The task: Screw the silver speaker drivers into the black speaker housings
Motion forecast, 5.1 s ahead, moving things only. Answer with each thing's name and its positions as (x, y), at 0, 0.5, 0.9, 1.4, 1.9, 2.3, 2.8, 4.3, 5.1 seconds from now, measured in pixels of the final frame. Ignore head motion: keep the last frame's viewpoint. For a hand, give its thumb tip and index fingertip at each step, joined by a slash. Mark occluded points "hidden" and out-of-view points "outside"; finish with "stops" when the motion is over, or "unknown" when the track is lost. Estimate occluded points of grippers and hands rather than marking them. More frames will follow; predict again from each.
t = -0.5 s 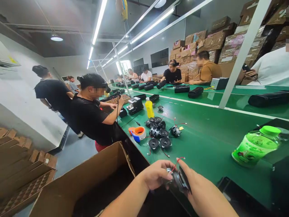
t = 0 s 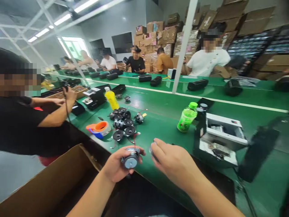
black electric screwdriver: hidden (264, 145) (264, 145) (264, 145) (264, 145) (264, 145) (264, 145) (273, 147) (262, 121)
black speaker housing: (212, 181) (212, 181) (212, 181) (212, 181) (212, 181) (212, 181) (212, 181) (186, 170) (186, 168)
silver speaker driver: (131, 159) (154, 147) (178, 150) (183, 163) hidden hidden hidden (181, 161) hidden
silver speaker driver: (154, 153) (271, 180) (239, 184) (280, 199) (261, 193) (238, 182) (204, 172) stops
left hand: (132, 151)/(141, 149) (163, 153)/(156, 139) (183, 160)/(182, 142) (176, 156)/(185, 161) (188, 167)/(192, 173) (188, 161)/(196, 168) unknown
right hand: (157, 154)/(153, 149) (263, 187)/(265, 167) (227, 185)/(236, 167) outside/(263, 179) (277, 202)/(266, 184) (234, 191)/(229, 165) (209, 183)/(203, 170) (270, 145)/(263, 142) outside/(251, 118)

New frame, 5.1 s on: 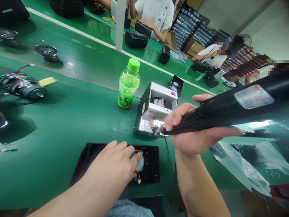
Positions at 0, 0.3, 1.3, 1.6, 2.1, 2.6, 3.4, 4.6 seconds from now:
black electric screwdriver: (226, 110) (215, 112) (236, 106) (223, 107) (218, 105) (222, 106) (223, 133) hidden

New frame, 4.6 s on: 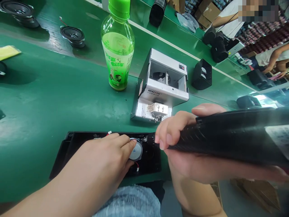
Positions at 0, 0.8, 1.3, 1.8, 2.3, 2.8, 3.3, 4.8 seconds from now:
black electric screwdriver: hidden hidden hidden hidden (238, 197) (226, 200) hidden hidden
black speaker housing: (111, 154) (111, 154) (111, 154) (111, 154) (111, 154) (111, 154) (111, 154) (106, 157)
left hand: (131, 154)/(135, 150) (128, 156)/(134, 146) (136, 180)/(137, 169) (121, 161)/(132, 156) (124, 158)/(138, 152) (124, 157)/(138, 151) (122, 160)/(135, 153) (125, 182)/(132, 170)

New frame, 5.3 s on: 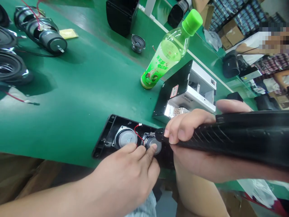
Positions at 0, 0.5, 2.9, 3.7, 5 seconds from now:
black electric screwdriver: hidden (231, 128) hidden (236, 213) (237, 214)
black speaker housing: (135, 141) (135, 140) (142, 144) stops
left hand: (148, 169)/(153, 160) (148, 169)/(152, 160) (139, 161)/(137, 155) stops

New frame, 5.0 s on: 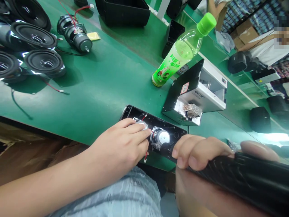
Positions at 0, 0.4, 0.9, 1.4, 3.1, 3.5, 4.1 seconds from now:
black electric screwdriver: (242, 176) (244, 177) (258, 174) (255, 167) (262, 182) (247, 182) (254, 179)
left hand: (151, 147)/(148, 144) (151, 148)/(147, 144) (143, 150)/(140, 147) (140, 147)/(146, 143) (140, 147)/(139, 147) (139, 150)/(141, 146) (139, 150)/(144, 145)
right hand: (249, 159)/(212, 166) outside/(261, 155) unknown

